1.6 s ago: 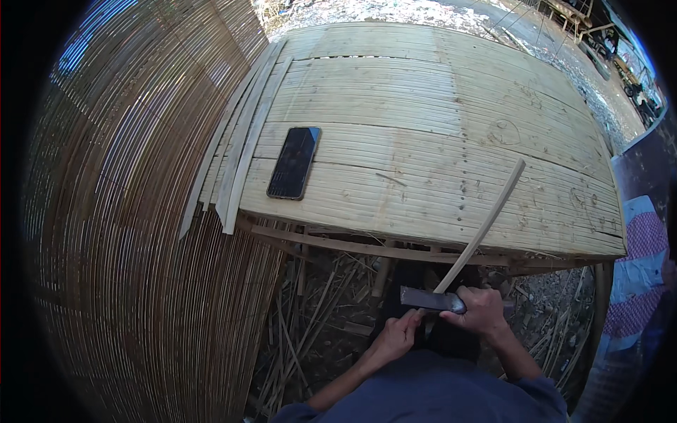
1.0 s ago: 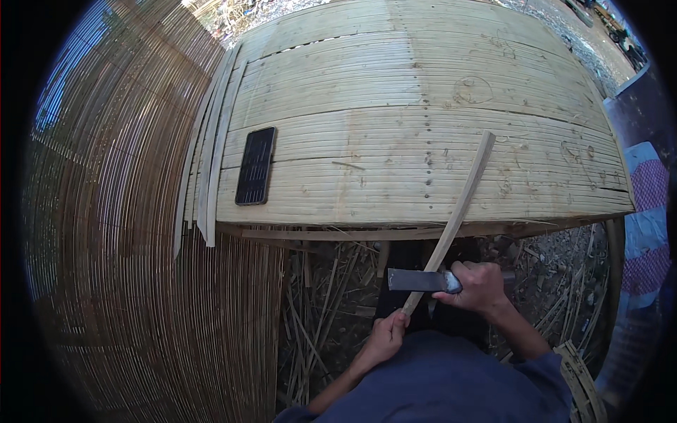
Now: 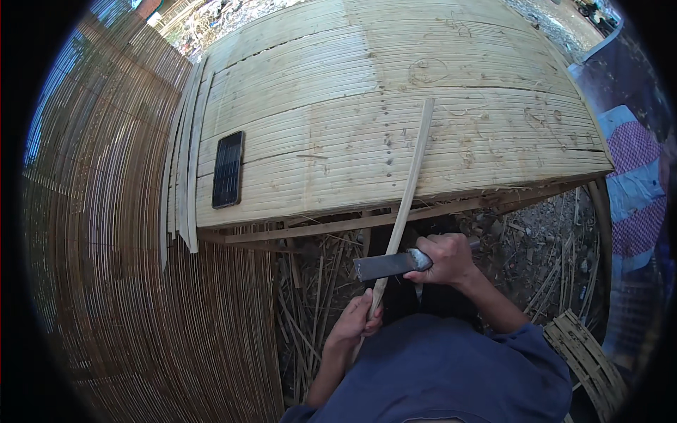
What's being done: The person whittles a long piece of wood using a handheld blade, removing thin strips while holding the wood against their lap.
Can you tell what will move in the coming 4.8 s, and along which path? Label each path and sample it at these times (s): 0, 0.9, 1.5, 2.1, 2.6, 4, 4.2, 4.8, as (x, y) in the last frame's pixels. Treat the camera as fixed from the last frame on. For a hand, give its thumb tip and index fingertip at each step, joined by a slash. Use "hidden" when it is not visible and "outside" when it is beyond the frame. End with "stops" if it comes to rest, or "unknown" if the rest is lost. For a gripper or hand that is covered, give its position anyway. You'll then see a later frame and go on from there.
long bamboo strip: (398, 233) (395, 226) (398, 215) (409, 217) (422, 231) (432, 225) stops
broad-bladed metal knife: (406, 262) (399, 269) (409, 245) (433, 213) (432, 250) stops
left hand: (368, 284)/(377, 311) (373, 274)/(381, 306) (374, 279)/(379, 310) (382, 278)/(384, 307) (402, 286)/(401, 303) (247, 146)/(218, 138) (240, 150)/(211, 143) (238, 171)/(212, 162)
right hand: (402, 267)/(429, 248) (393, 278)/(420, 259) (399, 264)/(431, 247) (420, 247)/(448, 233) (396, 268)/(402, 264) (408, 254)/(412, 257) stops

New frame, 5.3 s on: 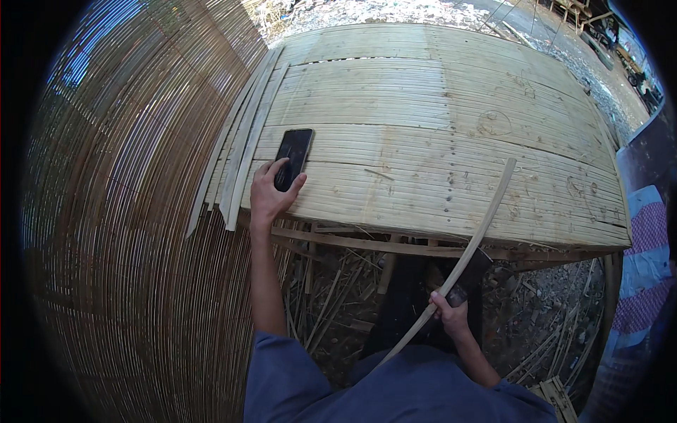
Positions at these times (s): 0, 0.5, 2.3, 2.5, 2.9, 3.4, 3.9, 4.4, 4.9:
long bamboo strip: (461, 266) (461, 266) (437, 246) (440, 258) (444, 264) (451, 265) (449, 256) (477, 263) (483, 260)
broad-bladed metal knife: (457, 293) (456, 295) (434, 300) (439, 302) (448, 295) (470, 286) (473, 305) (486, 321) (502, 293)
left hand: (302, 173)/(277, 154) (303, 175)/(278, 154) (409, 306)/(410, 321) (408, 318)/(408, 332) (411, 329)/(408, 346) (409, 338)/(405, 357) (415, 333)/(412, 348) (439, 330)/(432, 344) (452, 329)/(440, 347)
right hand: (432, 289)/(433, 293) (430, 290)/(432, 294) (427, 312)/(445, 297) (438, 307)/(459, 295) (439, 312)/(462, 299) (461, 305)/(478, 295) (474, 316)/(480, 314) (493, 330)/(485, 327) (500, 306)/(510, 297)

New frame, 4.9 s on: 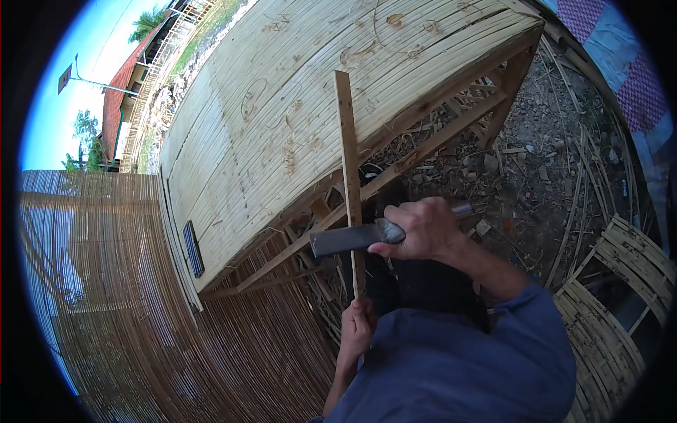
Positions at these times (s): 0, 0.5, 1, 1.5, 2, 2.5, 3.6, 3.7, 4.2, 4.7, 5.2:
long bamboo strip: (353, 206) (351, 203) (356, 227) (356, 235) (361, 234) (360, 231) (360, 237) (350, 231) (358, 222) (361, 233) (367, 225)
broad-bladed metal knife: (374, 234) (372, 221) (369, 213) (377, 222) (375, 205) (376, 273) (376, 277) (366, 265) (365, 237) (366, 268) (473, 240)
left hand: (355, 295)/(370, 313) (356, 302)/(366, 319) (360, 312)/(368, 326) (357, 315)/(370, 329) (362, 316)/(372, 327) (362, 314)/(371, 322) (361, 321)/(372, 331) (358, 318)/(369, 330) (359, 318)/(368, 332) (359, 315)/(370, 326) (362, 302)/(361, 312)
right hand: (372, 253)/(404, 225) (368, 250)/(400, 223) (366, 254)/(399, 223) (372, 256)/(406, 227) (369, 278)/(400, 243) (375, 273)/(408, 243) (377, 287)/(399, 252) (370, 282)/(394, 248) (362, 242)/(396, 213) (370, 272)/(400, 237) (474, 238)/(472, 256)

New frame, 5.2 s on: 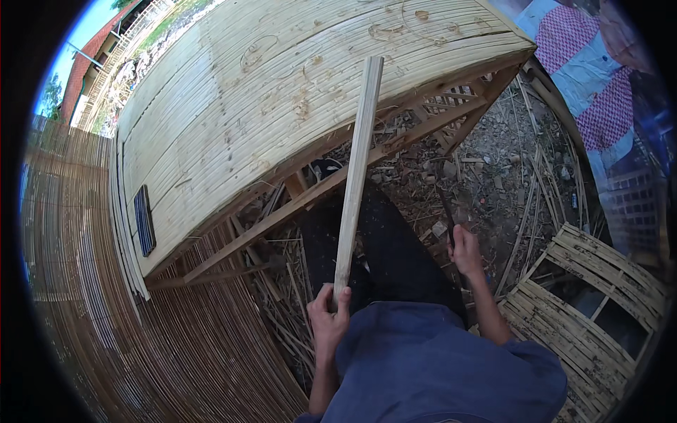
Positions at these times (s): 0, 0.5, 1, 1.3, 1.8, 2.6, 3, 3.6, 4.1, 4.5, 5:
long bamboo strip: (352, 201) (374, 233) (355, 201) (364, 197) (361, 178) (347, 182) (354, 185) (345, 187) (346, 187) (350, 187) (352, 186)
broad-bladed metal knife: (451, 224) (440, 233) (368, 222) (374, 172) (375, 197) (363, 213) (363, 227) (359, 214) (356, 225) (376, 155) (375, 203)
left hand: (345, 283)/(340, 297) (362, 283)/(358, 293) (350, 245)/(360, 261) (357, 244)/(364, 256) (354, 245)/(362, 257) (349, 246)/(355, 264) (354, 250)/(359, 270) stops
right hand: (453, 221)/(448, 241) (435, 250)/(429, 247) (358, 242)/(380, 208) (356, 205)/(388, 183) (365, 222)/(390, 188) (360, 238)/(383, 205) (362, 241)/(391, 208) (360, 234)/(389, 200) (356, 231)/(387, 197) (364, 199)/(396, 175) (370, 224)/(392, 208)

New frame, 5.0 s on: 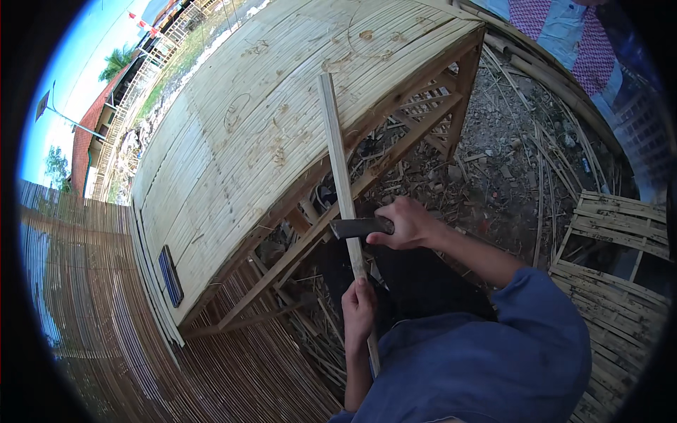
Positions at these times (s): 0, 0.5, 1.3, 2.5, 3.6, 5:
long bamboo strip: (348, 214) (365, 214) (355, 218) (341, 223) (343, 235) (357, 219)
broad-bladed metal knife: (372, 225) (438, 272) (356, 205) (351, 243) (347, 219) (357, 211)
left hand: (360, 274)/(371, 293) (369, 284)/(379, 297) (364, 285)/(380, 299) (355, 296)/(372, 313) (358, 303)/(373, 318) (370, 289)/(374, 298)
right hand: (369, 246)/(392, 226) (431, 275)/(445, 273) (352, 238)/(373, 204) (347, 250)/(379, 209) (349, 232)/(377, 201) (358, 231)/(392, 196)

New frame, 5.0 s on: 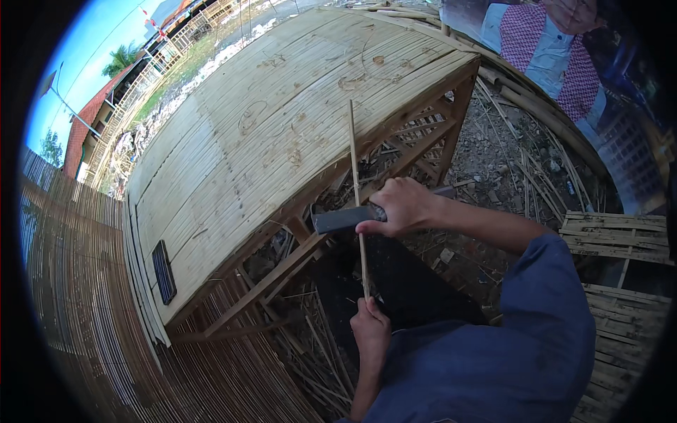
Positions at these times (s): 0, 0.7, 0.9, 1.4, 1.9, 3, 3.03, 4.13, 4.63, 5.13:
long bamboo strip: (360, 227) (346, 205) (361, 209) (367, 218) (358, 217) (373, 230) (371, 224) (289, 245) (293, 238) (299, 229)
broad-bladed metal knife: (364, 216) (364, 214) (372, 260) (368, 159) (359, 158) (383, 265) (381, 238) (435, 272) (392, 269) (398, 265)
left hand: (370, 295)/(373, 305) (359, 274)/(362, 284) (365, 278)/(369, 287) (374, 287)/(377, 296) (370, 290)/(375, 299) (369, 313)/(373, 322) (369, 316)/(373, 325) (316, 305)/(333, 314) (306, 281)/(332, 290) (305, 260)/(326, 270)
right hand: (366, 233)/(395, 205) (367, 237)/(388, 204) (374, 265)/(393, 227) (361, 208)/(392, 188) (354, 188)/(392, 172) (375, 206)/(409, 191) (377, 201)/(411, 188) (433, 278)/(446, 274) (392, 275)/(396, 260) (394, 268)/(398, 254)

